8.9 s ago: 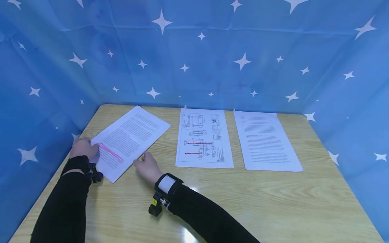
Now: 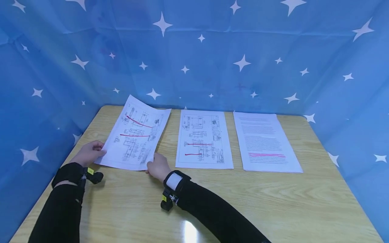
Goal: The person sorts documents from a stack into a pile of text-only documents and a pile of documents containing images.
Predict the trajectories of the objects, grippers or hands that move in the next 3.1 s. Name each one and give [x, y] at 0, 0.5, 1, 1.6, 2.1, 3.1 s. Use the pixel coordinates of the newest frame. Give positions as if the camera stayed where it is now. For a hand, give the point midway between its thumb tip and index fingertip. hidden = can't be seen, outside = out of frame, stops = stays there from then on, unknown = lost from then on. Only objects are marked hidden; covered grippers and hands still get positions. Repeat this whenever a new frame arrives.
technical drawing sheet with two long converging red lines: [137, 134] [143, 111] [144, 107] [144, 106] [153, 121] hidden
left hand: [107, 149] [121, 141] [123, 137] [122, 137] [130, 145] unknown
right hand: [149, 161] [171, 145] [174, 138] [174, 137] [179, 147] unknown

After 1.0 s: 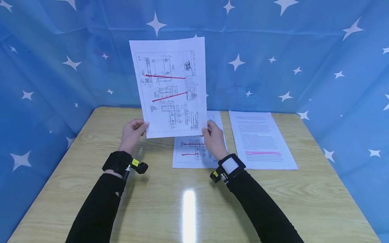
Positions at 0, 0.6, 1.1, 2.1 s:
technical drawing sheet with two long converging red lines: [173, 90] [172, 89] [181, 106] hidden
left hand: [149, 123] [149, 124] [156, 132] unknown
right hand: [203, 126] [203, 125] [208, 135] unknown

